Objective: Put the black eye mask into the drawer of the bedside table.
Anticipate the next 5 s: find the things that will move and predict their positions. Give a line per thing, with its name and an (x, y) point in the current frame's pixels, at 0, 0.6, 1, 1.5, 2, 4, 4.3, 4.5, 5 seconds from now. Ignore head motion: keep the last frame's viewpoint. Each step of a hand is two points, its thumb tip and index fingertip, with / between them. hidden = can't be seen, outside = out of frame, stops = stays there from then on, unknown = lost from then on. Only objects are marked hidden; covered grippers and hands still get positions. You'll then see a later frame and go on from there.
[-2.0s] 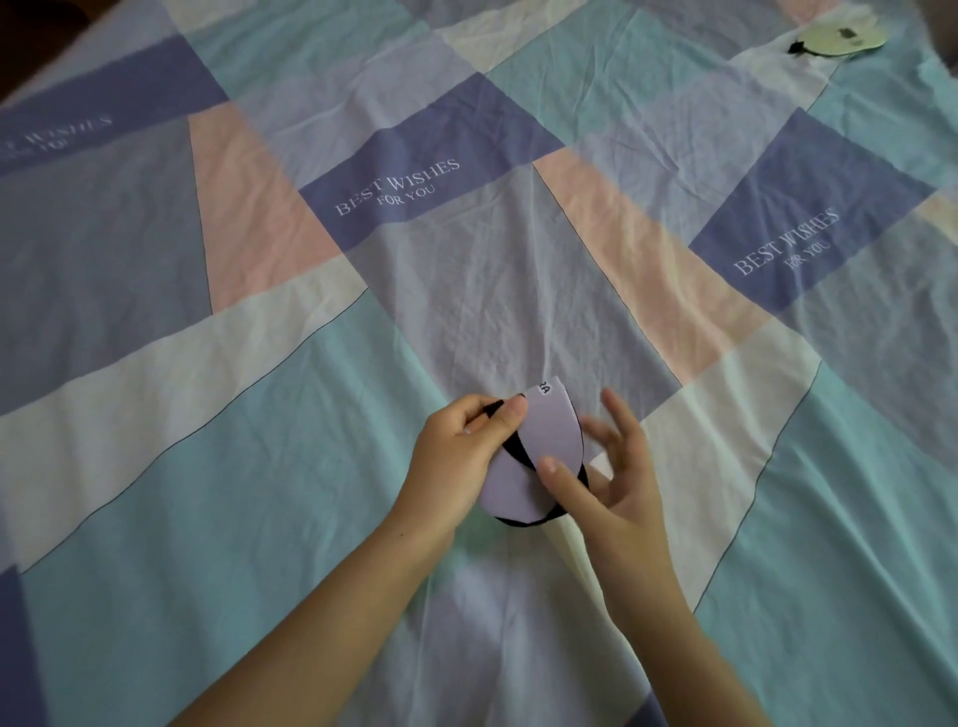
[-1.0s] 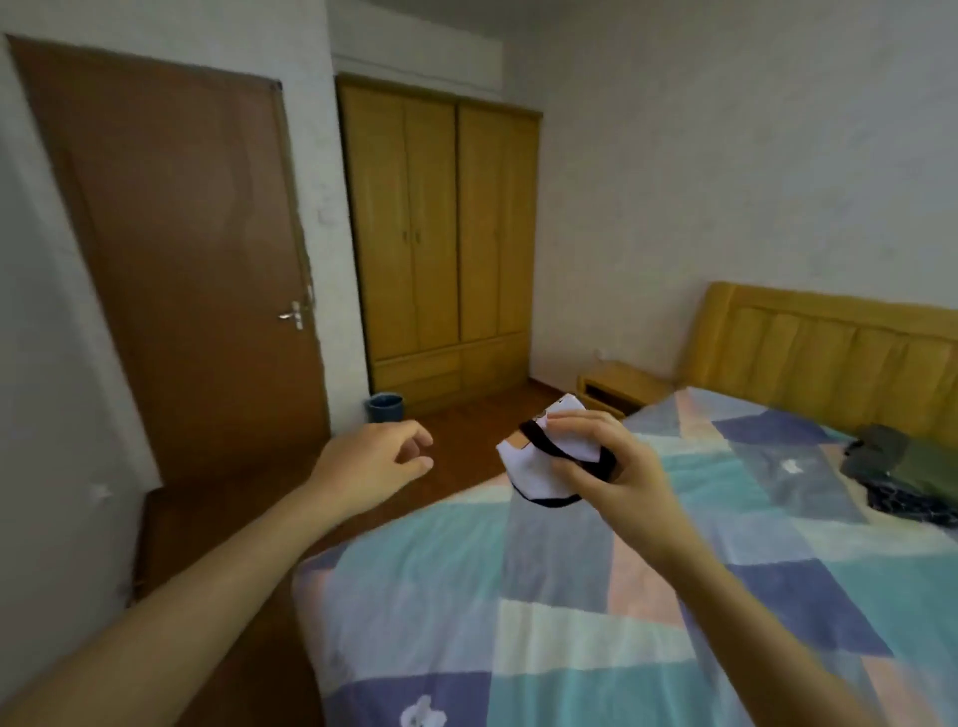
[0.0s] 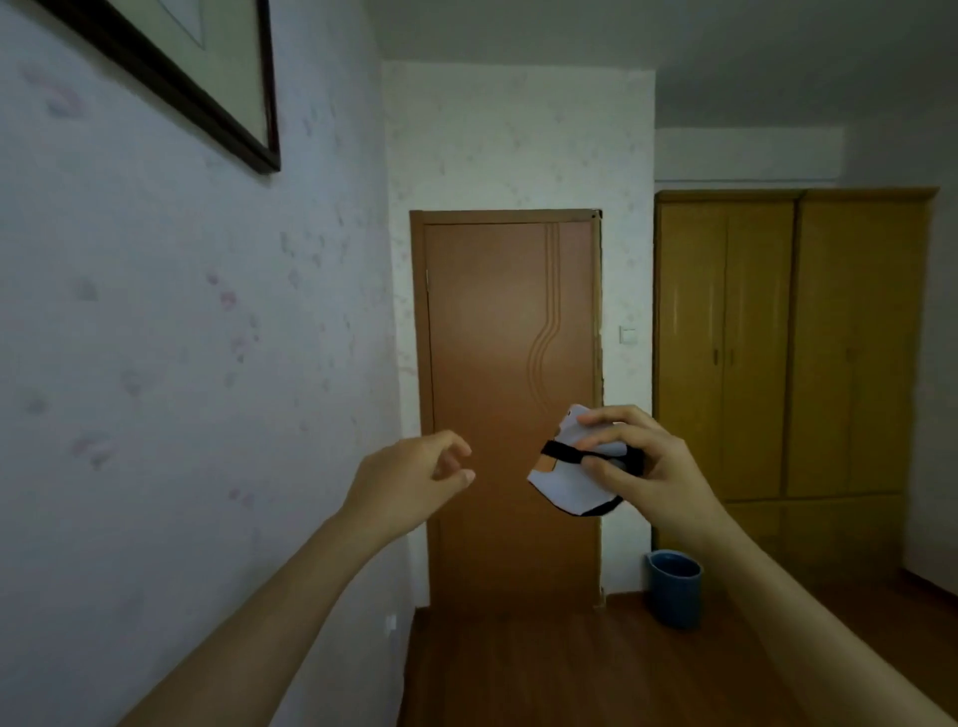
pale lavender and black eye mask: (582, 463) (511, 402) (593, 375) (685, 365) (872, 399) outside outside outside outside
left hand: (475, 466)/(472, 451) (479, 405)/(480, 400) (573, 379)/(574, 377) (666, 362)/(668, 360) (852, 395)/(854, 396) outside outside outside outside
right hand: (586, 460)/(573, 447) (515, 403)/(510, 399) (598, 376)/(593, 372) (691, 366)/(686, 363) (878, 399)/(872, 395) outside outside outside outside

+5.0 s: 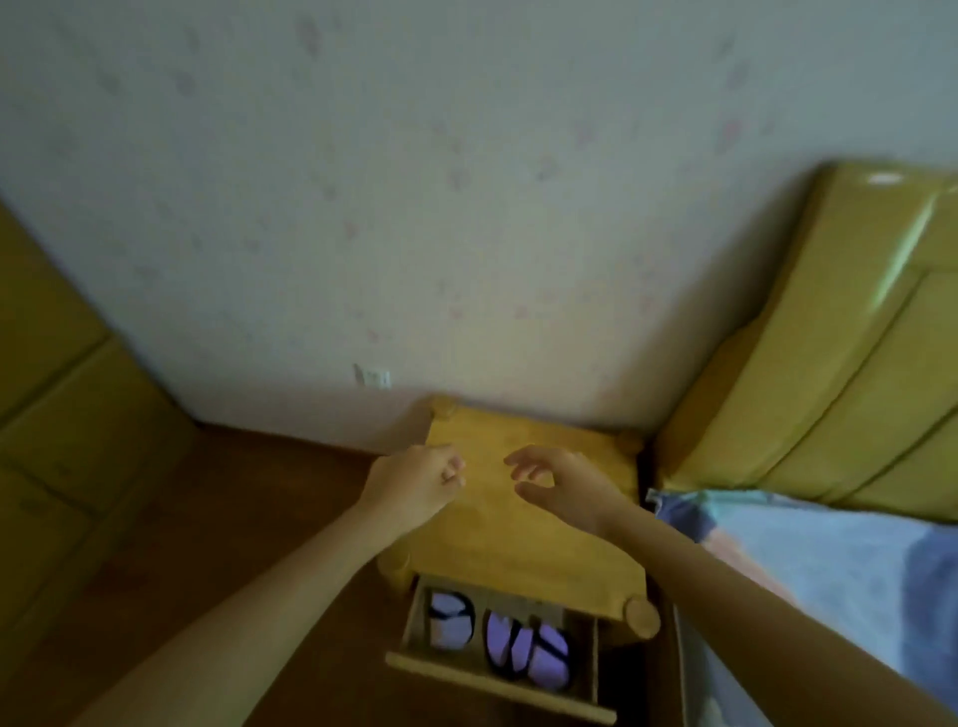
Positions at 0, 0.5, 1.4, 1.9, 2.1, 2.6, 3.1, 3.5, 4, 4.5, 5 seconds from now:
left hand: (462, 472)/(461, 470) (572, 104)/(587, 103) unknown
right hand: (514, 485)/(505, 467) (811, 168)/(786, 80) unknown

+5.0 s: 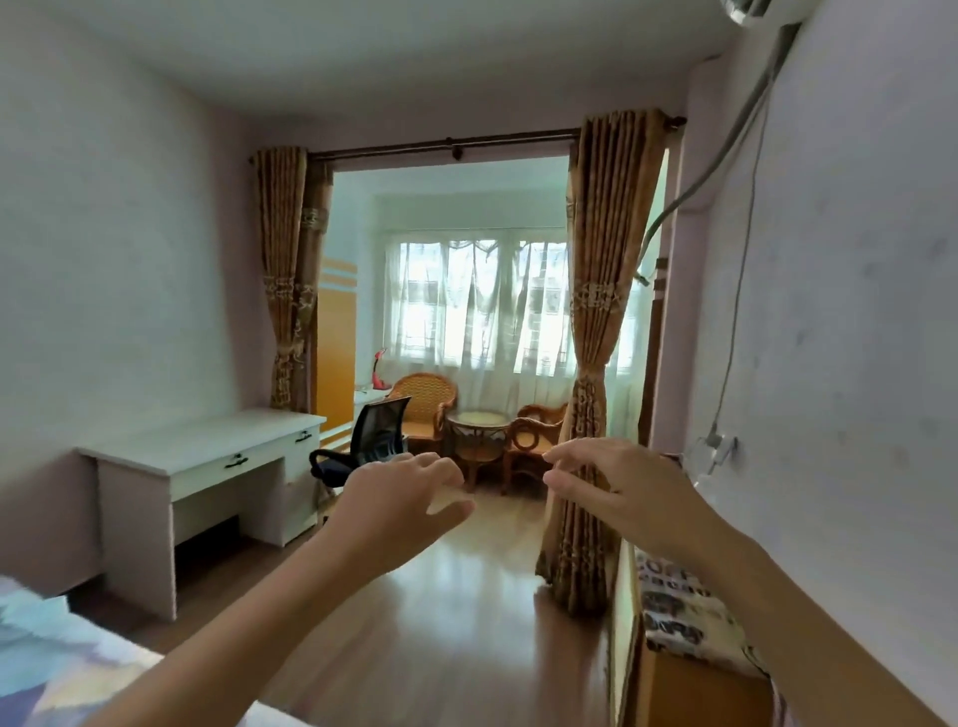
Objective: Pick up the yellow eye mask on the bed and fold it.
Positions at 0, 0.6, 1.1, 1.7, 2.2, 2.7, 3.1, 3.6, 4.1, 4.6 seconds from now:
left hand: (482, 500)/(472, 474) (425, 405)/(415, 394) (382, 385)/(369, 378) (302, 381)/(286, 383) (167, 388)/(151, 396) (46, 430)/(36, 438) outside outside outside outside
right hand: (543, 471)/(535, 456) (464, 399)/(458, 396) (399, 380)/(391, 379) (319, 377)/(315, 382) (200, 376)/(195, 382) (69, 414)/(63, 421) outside outside outside outside

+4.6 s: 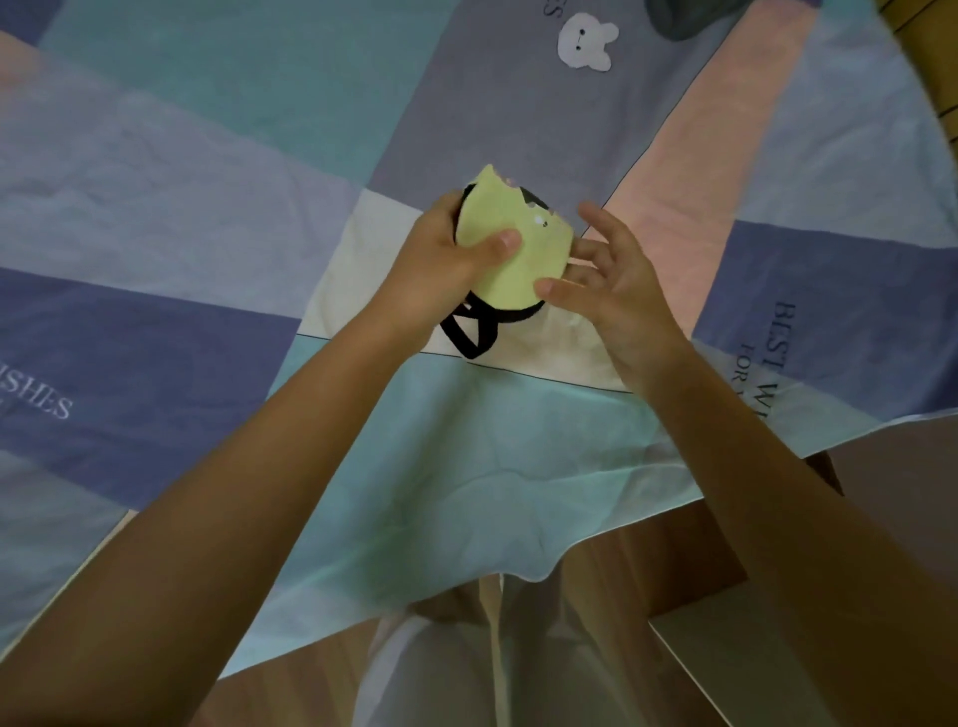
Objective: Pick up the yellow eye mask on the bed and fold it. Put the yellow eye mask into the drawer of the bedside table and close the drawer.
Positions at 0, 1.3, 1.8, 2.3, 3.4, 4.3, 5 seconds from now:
yellow eye mask with black strap: (512, 247) (404, 217) (492, 286) (501, 296) (351, 13) hidden hidden
left hand: (516, 232)/(502, 202) (426, 233)/(392, 215) (490, 300)/(489, 266) (516, 300)/(517, 262) outside unknown
right hand: (533, 290)/(570, 216) (511, 283)/(541, 236) (485, 308)/(542, 235) (508, 296)/(492, 283) (346, 45)/outside unknown

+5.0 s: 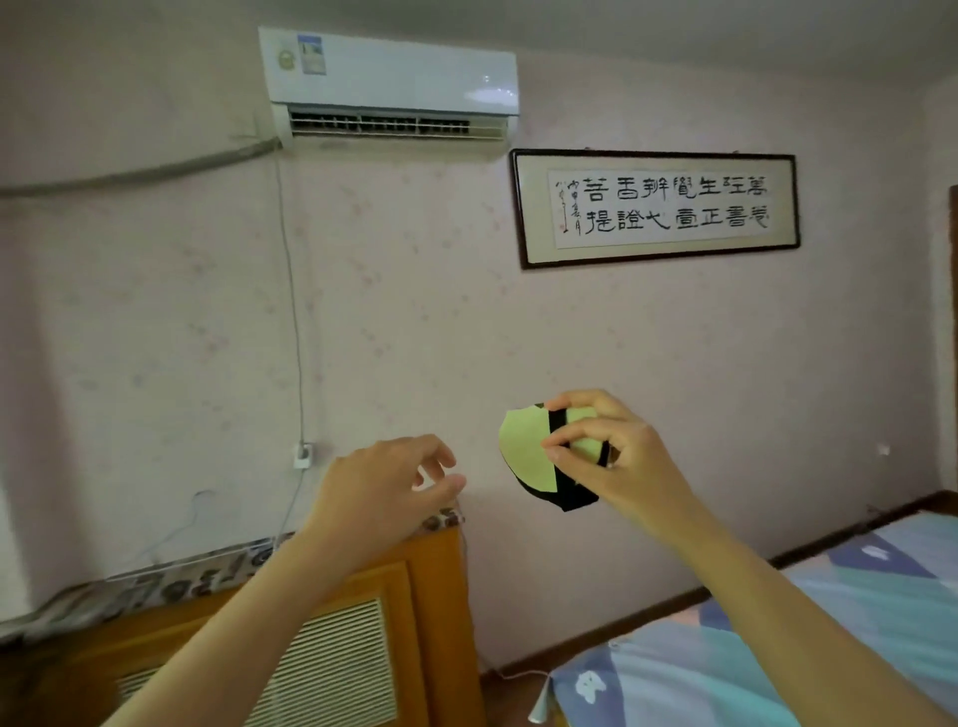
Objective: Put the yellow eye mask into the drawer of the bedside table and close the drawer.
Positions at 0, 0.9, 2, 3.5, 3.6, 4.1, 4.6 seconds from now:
yellow eye mask with black strap: (552, 454) (403, 404) (513, 360) (669, 334) (681, 332) (752, 321) (790, 319)
left hand: (469, 469)/(458, 463) (370, 403)/(365, 400) (488, 370)/(487, 369) (651, 337)/(654, 336) (663, 335)/(666, 334) (729, 326)/(731, 325) (769, 320)/(772, 317)
right hand: (548, 455)/(544, 454) (401, 403)/(398, 404) (513, 360)/(511, 360) (669, 335)/(670, 333) (681, 333)/(681, 331) (752, 321)/(752, 320) (790, 318)/(790, 318)

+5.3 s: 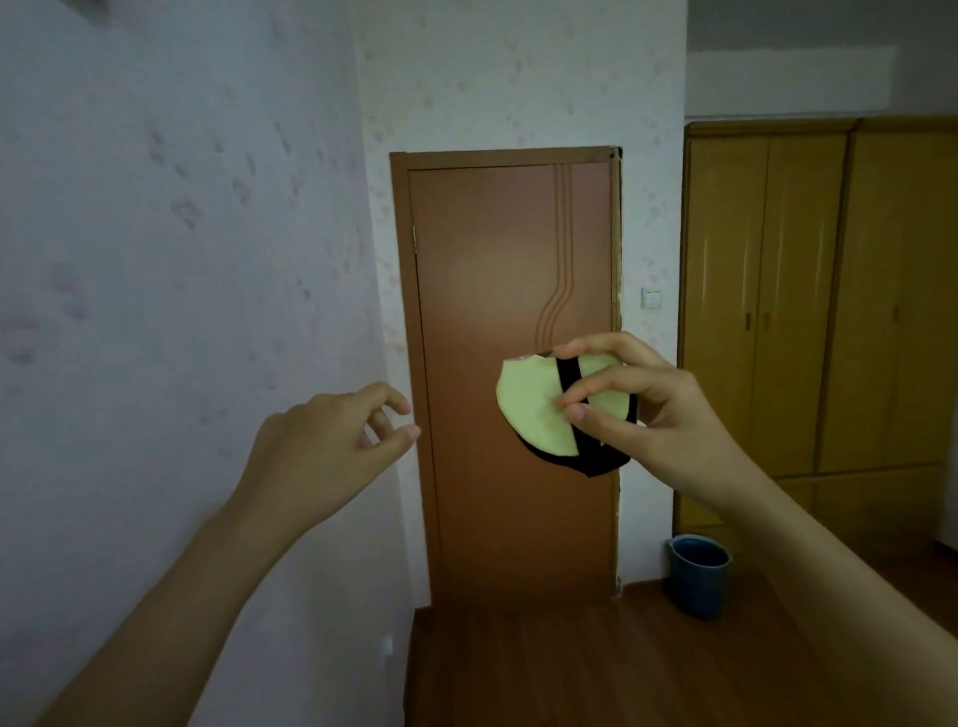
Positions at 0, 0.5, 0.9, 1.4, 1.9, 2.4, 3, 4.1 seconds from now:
yellow eye mask with black strap: (564, 411) (608, 360) (701, 345) (890, 340) outside outside outside outside
left hand: (421, 421)/(414, 408) (529, 346)/(525, 346) unknown
right hand: (573, 409)/(559, 405) (606, 357)/(601, 355) (698, 340)/(694, 339) (884, 336)/(878, 335) outside outside outside outside

